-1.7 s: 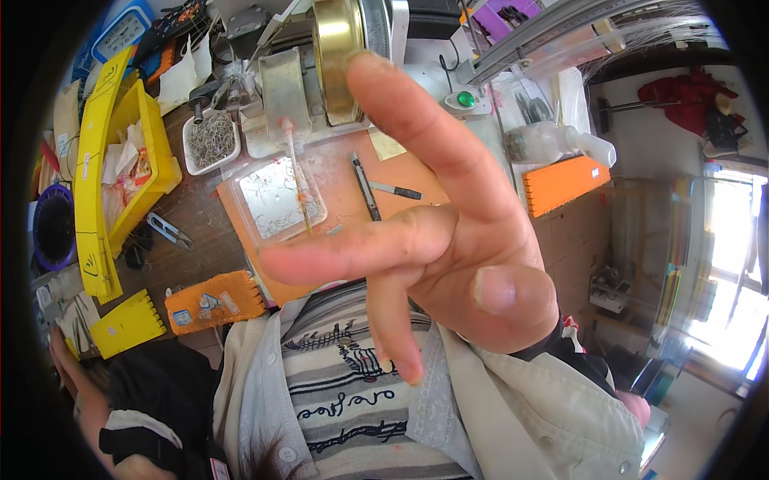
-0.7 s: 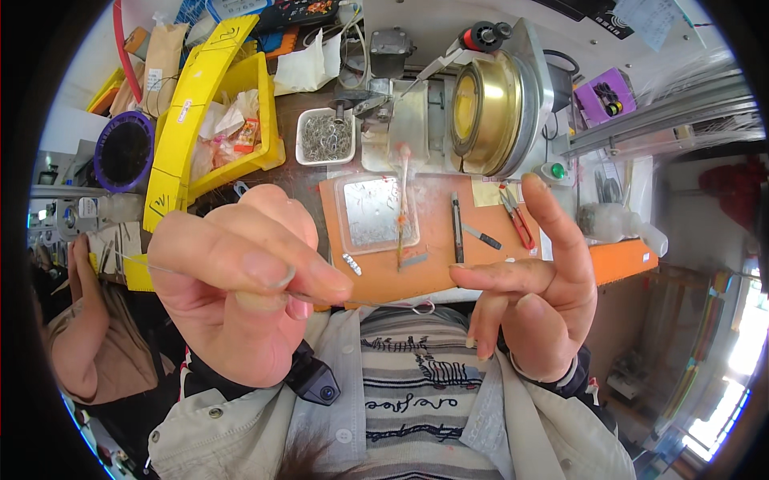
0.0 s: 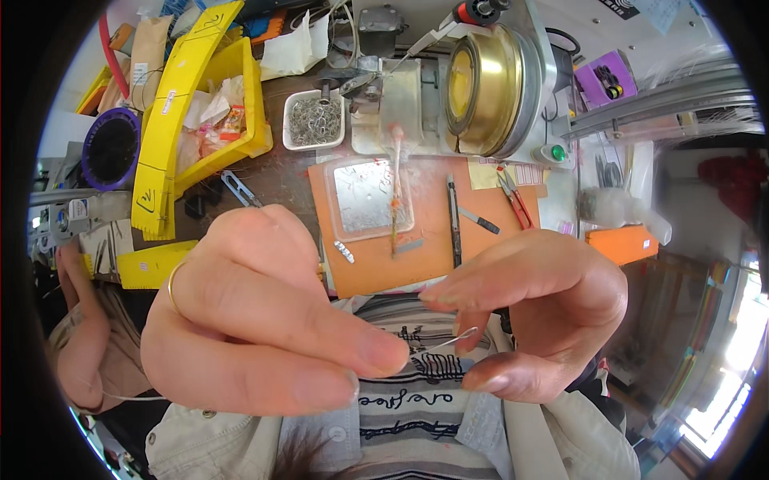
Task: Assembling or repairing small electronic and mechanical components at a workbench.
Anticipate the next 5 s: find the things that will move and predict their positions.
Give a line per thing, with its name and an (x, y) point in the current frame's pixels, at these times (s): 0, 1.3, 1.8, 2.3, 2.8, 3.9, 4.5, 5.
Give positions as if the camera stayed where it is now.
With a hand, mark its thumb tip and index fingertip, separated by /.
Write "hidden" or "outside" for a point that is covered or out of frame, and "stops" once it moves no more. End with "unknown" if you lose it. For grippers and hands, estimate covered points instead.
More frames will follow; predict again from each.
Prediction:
left hand: (350, 373)/(295, 377) (426, 248)/(434, 240) (401, 256)/(412, 201) (372, 188)/(375, 173) (330, 169)/(332, 151) (415, 99)/(423, 50) (426, 98)/(429, 65) (441, 87)/(451, 69)
right hand: (477, 363)/(467, 268) (449, 256)/(445, 223) (439, 246)/(438, 226) (394, 259)/(394, 254) (513, 262)/(507, 247) (536, 156)/(531, 133) (517, 99)/(502, 95) (496, 96)/(496, 93)

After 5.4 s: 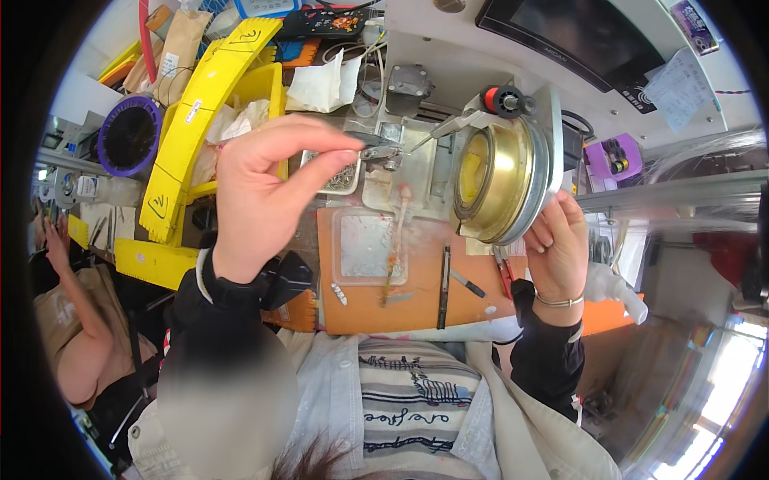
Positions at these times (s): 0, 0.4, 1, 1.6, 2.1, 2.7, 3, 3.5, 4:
left hand: (342, 161)/(350, 146) (332, 145)/(338, 138) (333, 139)/(327, 144) (312, 133)/(326, 93) (373, 108)/(385, 106) (411, 138)/(419, 130) (367, 145)/(389, 129) (360, 188)/(393, 179) (408, 131)/(417, 123)
right hand: (550, 195)/(541, 189) (553, 192)/(542, 190) (561, 224)/(552, 205) (375, 251)/(371, 221) (413, 163)/(405, 153) (425, 146)/(416, 141) (417, 187)/(400, 188) (414, 177)/(404, 188) (421, 146)/(412, 147)

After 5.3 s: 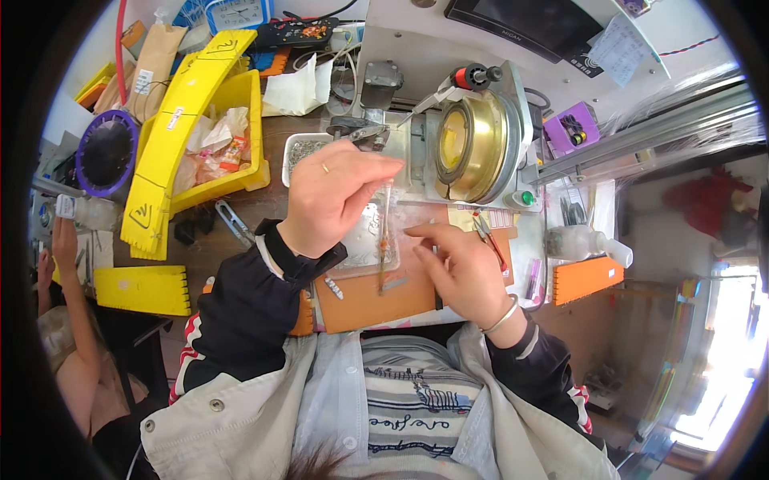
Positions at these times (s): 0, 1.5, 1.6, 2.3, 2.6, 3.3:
long stick with pink-white swab tip: (384, 238) (449, 216) (455, 210) (436, 203) (374, 240) (374, 240)
right hand: (422, 250)/(413, 232) (467, 269)/(453, 233) (468, 265)/(455, 225) (460, 250)/(445, 215) (426, 250)/(408, 213) (442, 292)/(469, 240)

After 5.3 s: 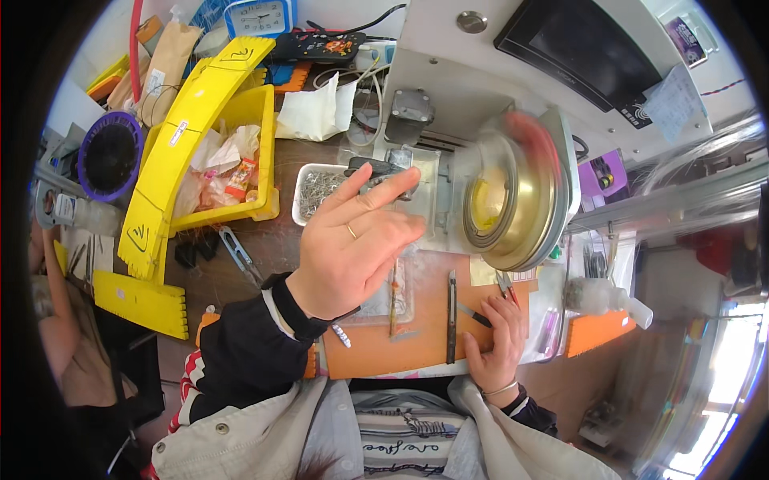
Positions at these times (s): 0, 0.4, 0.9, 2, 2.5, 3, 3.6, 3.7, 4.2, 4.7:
left hand: (395, 231)/(412, 229) (398, 234)/(413, 232) (402, 243)/(413, 236) (409, 244)/(419, 238) stops
right hand: (469, 334)/(486, 304) (473, 335)/(482, 313) (475, 339)/(480, 318) (478, 338)/(481, 324) (477, 338)/(479, 325) (482, 337)/(482, 323) (476, 336)/(478, 323) (477, 336)/(480, 325) (484, 330)/(484, 320) (457, 338)/(464, 308)

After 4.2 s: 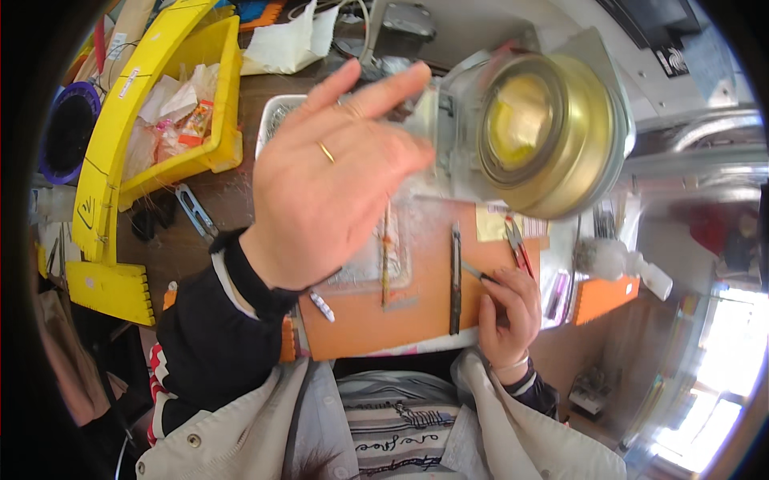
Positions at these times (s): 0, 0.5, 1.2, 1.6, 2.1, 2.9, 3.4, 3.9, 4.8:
black pen-shaped knife: (455, 278) (455, 278) (502, 302) (580, 305) (622, 306) (577, 172) (571, 166) (595, 160) (473, 280)
left hand: (388, 159)/(422, 159) (389, 147)/(416, 152) (390, 141)/(417, 144) (393, 139)/(419, 145) (390, 153)/(403, 150) (406, 200)/(432, 176) (408, 210)/(436, 176) (419, 231)/(444, 210) (117, 133)/(135, 92)
right hand: (489, 295)/(490, 284) (459, 305)/(468, 270) (489, 308)/(488, 274) (564, 297)/(586, 276) (622, 308)/(629, 286) (522, 155)/(545, 122) (514, 145)/(537, 121) (562, 149)/(588, 127) (497, 286)/(490, 274)

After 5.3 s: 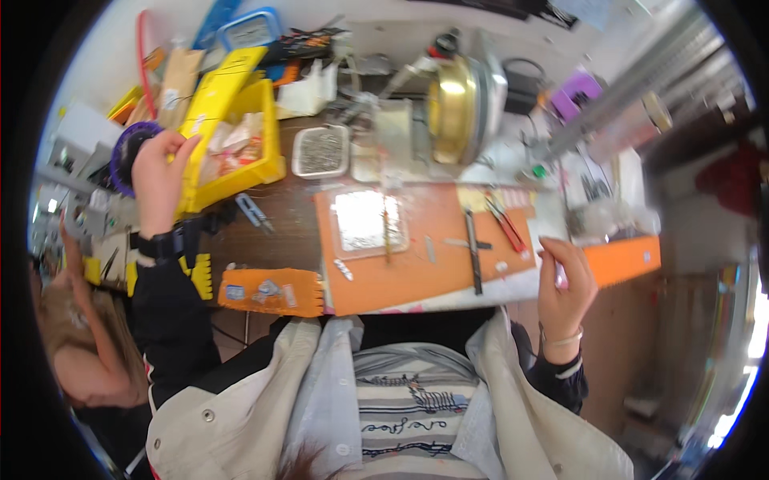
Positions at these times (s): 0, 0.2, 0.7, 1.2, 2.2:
red-handled thread snips: (505, 223) (505, 223) (503, 214) (465, 237) (399, 146)
left hand: (186, 143)/(178, 134) (174, 137)/(174, 128) (206, 113)/(239, 122) (346, 116)/(357, 99) (367, 105)/(358, 108)
right hand: (551, 255)/(549, 242) (558, 252)/(560, 239) (509, 225)/(511, 214) (468, 227)/(450, 223) (419, 132)/(391, 159)

